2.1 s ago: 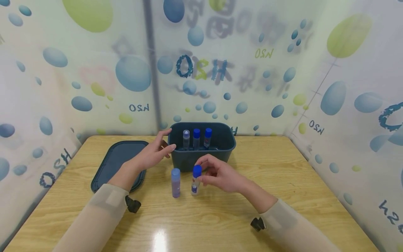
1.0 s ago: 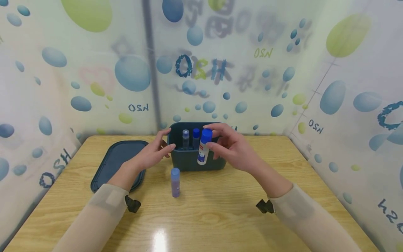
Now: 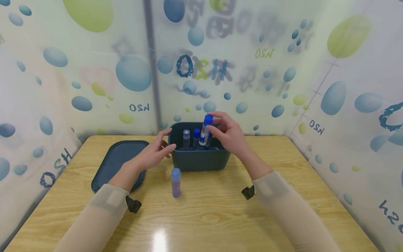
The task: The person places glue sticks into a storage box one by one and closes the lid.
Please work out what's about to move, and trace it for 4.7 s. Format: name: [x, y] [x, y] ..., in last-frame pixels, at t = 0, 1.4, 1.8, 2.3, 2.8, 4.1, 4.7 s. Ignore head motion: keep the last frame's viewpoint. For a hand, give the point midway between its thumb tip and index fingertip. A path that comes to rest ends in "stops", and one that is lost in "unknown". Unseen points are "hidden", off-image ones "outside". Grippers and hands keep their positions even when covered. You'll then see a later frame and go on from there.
white glue stick with dark blue cap: [206, 130] [190, 142] stops
right hand: [204, 121] [186, 140] [186, 141] [185, 141] [185, 141] [188, 130] [190, 130]

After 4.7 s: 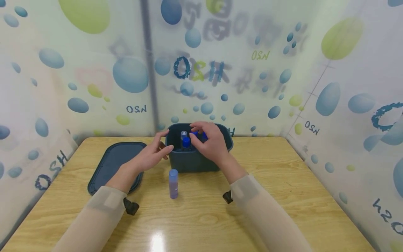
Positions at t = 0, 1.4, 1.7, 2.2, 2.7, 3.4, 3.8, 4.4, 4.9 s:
purple glue stick with light blue cap: [174, 184] [174, 184] [174, 184] [179, 180] [196, 163] [214, 135] [214, 129] [205, 134] [201, 138]
right hand: [187, 131] [170, 178] [170, 179] [175, 174] [194, 156] [213, 126] [214, 120] [202, 125] [198, 131]

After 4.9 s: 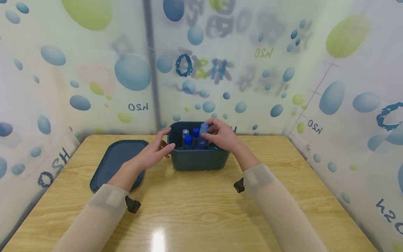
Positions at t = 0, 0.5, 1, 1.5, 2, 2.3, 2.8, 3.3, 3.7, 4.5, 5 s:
right hand: [200, 130] [198, 138] [197, 142] [197, 141] [197, 136] [199, 133] [213, 124] [226, 135] stops

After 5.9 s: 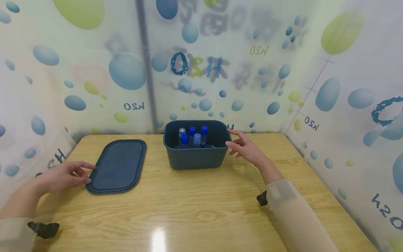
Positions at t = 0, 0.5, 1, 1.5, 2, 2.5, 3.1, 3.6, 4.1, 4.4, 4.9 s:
dark blue storage box lid: [118, 166] [118, 165] [118, 166] [116, 165] [116, 161] [115, 158] [123, 147] [133, 133] [150, 119] [163, 112] [179, 107]
left hand: [88, 174] [89, 174] [88, 174] [86, 170] [89, 163] [89, 159] [95, 144] [106, 131] [124, 115] [137, 108] [154, 102]

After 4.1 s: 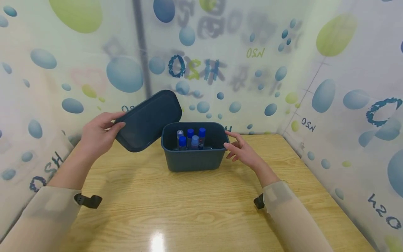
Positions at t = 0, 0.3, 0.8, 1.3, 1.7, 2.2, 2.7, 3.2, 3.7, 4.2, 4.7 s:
dark blue storage box lid: [148, 121] [160, 114] [177, 109] [194, 113] [198, 118] [196, 124] [195, 130] [194, 134] stops
left hand: [122, 118] [135, 110] [152, 104] [169, 109] [173, 116] [172, 126] [171, 139] [169, 147] [170, 150] [170, 152] [168, 139]
right hand: [222, 137] [222, 137] [222, 137] [223, 136] [225, 118] [221, 125] [220, 136] [219, 145] [220, 147] [220, 148] [219, 136]

